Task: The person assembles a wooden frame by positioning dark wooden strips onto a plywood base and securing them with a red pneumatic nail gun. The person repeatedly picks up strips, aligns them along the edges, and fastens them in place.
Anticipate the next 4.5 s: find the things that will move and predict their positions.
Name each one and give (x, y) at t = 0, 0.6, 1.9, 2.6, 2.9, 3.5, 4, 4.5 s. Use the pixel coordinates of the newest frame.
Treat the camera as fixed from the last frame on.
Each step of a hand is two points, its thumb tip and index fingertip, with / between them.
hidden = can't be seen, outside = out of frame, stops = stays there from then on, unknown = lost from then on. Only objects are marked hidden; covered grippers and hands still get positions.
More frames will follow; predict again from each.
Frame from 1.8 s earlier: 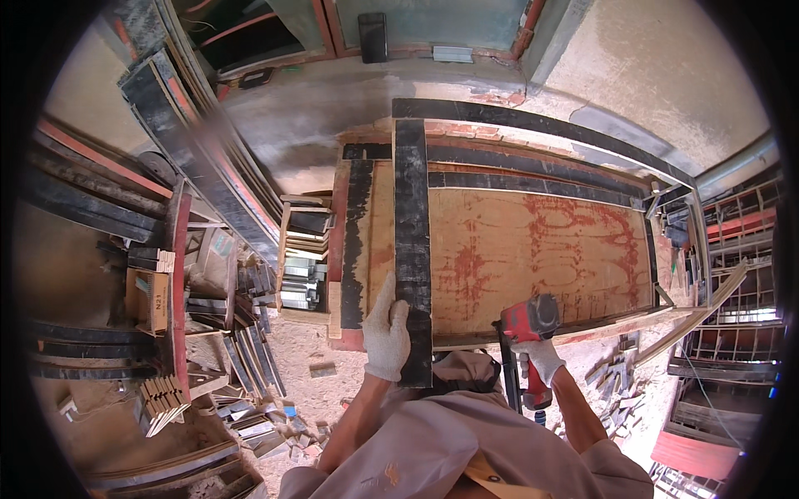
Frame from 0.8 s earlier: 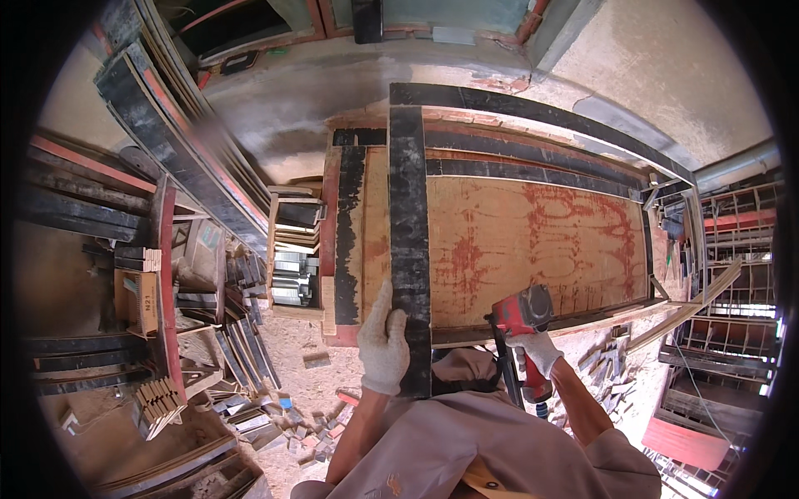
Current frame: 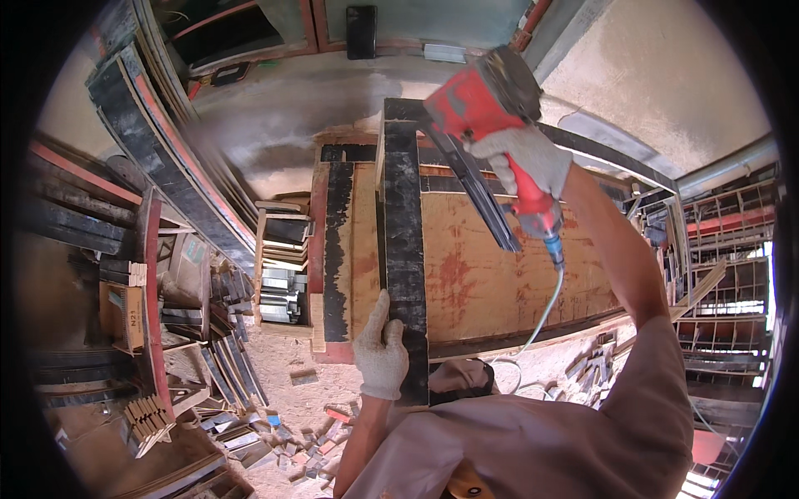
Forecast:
red pneumatic nail gun: (489, 137) (458, 111) (565, 364) (428, 412) (424, 404) (415, 403) (410, 404) (509, 442)
dark wooden strip: (404, 256) (405, 254) (407, 287) (409, 312) (408, 313) (407, 314) (407, 308) (407, 286)
left hand: (392, 322)/(382, 294) (393, 326)/(384, 298) (407, 353)/(434, 369) (407, 329)/(436, 357) (406, 327)/(434, 355) (408, 326)/(433, 354) (407, 322)/(435, 350) (410, 330)/(437, 353)
right hand: (475, 151)/(486, 159) (453, 117)/(464, 124) (533, 380)/(533, 370) (393, 423)/(398, 413) (388, 414)/(393, 405) (385, 414)/(388, 408) (385, 412)/(386, 409) (478, 449)/(471, 449)

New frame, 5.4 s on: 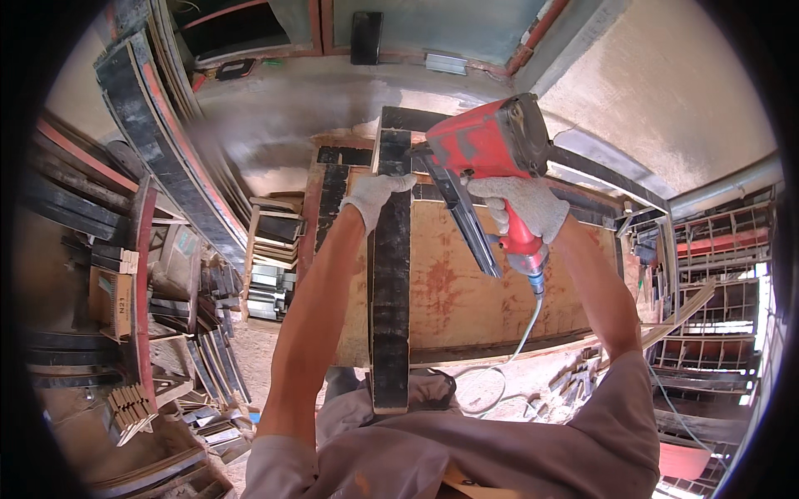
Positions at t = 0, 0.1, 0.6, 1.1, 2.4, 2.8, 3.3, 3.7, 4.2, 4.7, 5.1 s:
red pneumatic nail gun: (492, 168) (484, 153) (440, 130) (435, 132) (505, 201) (470, 469) (504, 464) (520, 460) (635, 362) (641, 311) (643, 311)
dark wooden strip: (392, 262) (398, 259) (390, 262) (389, 261) (379, 263) (377, 295) (439, 263) stops
left hand: (410, 179)/(409, 183) (416, 181)/(415, 184) (422, 181)/(413, 183) (423, 183)/(409, 185) (406, 177)/(402, 178) (391, 158)/(389, 161) (478, 240)/(458, 218) (638, 307)/(639, 291) (673, 282)/(674, 261) stops
right hand: (473, 186)/(490, 198) (466, 175)/(485, 185) (460, 158)/(469, 163) (463, 157)/(481, 155) (497, 216)/(507, 228) (449, 465)/(449, 470) (429, 490)/(424, 490) (498, 459)/(494, 457) (614, 369)/(615, 371) (631, 310)/(634, 310) (634, 290)/(636, 289)

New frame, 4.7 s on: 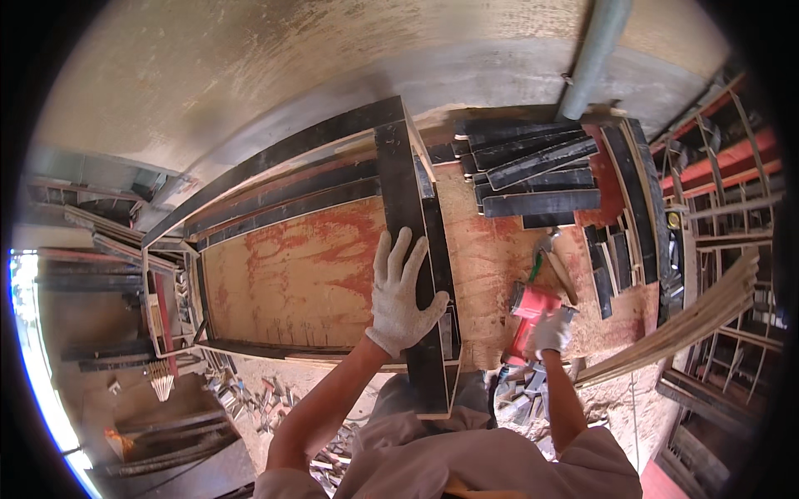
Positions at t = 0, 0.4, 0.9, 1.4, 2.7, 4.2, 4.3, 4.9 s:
claw hammer with wooden handle: (558, 267) (558, 267) (558, 267) (563, 256) (428, 87) (175, 296) (162, 285) (105, 244)
dark wooden strip: (150, 306) (150, 306) (150, 306) (150, 306) (150, 306) (143, 308) (149, 299) (173, 291)
left hand: (441, 293)/(426, 238) (442, 296)/(428, 239) (446, 293)/(430, 237) (441, 255)/(394, 210) (390, 135)/(400, 157) (150, 310)/(149, 309) (149, 290)/(148, 289) (155, 244)/(166, 247)
right hand: (547, 308)/(564, 307) (570, 266)/(580, 262) (580, 254)/(601, 246) (551, 259)/(562, 255) (417, 105)/(429, 101) (167, 295)/(177, 297) (156, 288)/(167, 288) (110, 252)/(115, 248)

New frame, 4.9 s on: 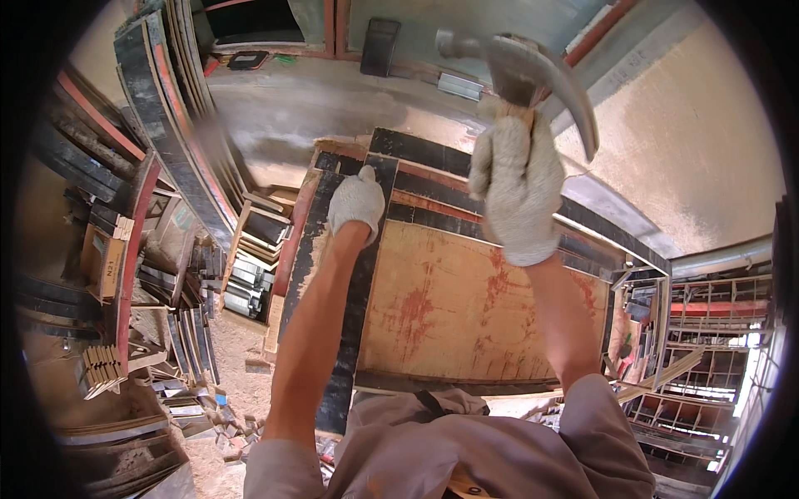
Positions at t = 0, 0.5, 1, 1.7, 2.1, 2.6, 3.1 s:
claw hammer with wooden handle: (522, 100) (428, 163) (432, 121) (413, 132) (408, 128) (401, 129) (499, 389)
dark wooden strip: (357, 287) (368, 292) (364, 291) (370, 296) (367, 291) (335, 293) (310, 299)
left hand: (366, 167)/(362, 187) (369, 173)/(366, 196) (370, 172)/(365, 197) (375, 173)/(369, 196) (367, 174)/(363, 195) (358, 164)/(350, 182) (341, 172)/(317, 165)
right hand: (499, 131)/(473, 127) (419, 158)/(428, 156) (418, 130)/(431, 127) (408, 130)/(427, 137) (402, 131)/(425, 135) (394, 159)/(398, 151) (491, 393)/(489, 402)

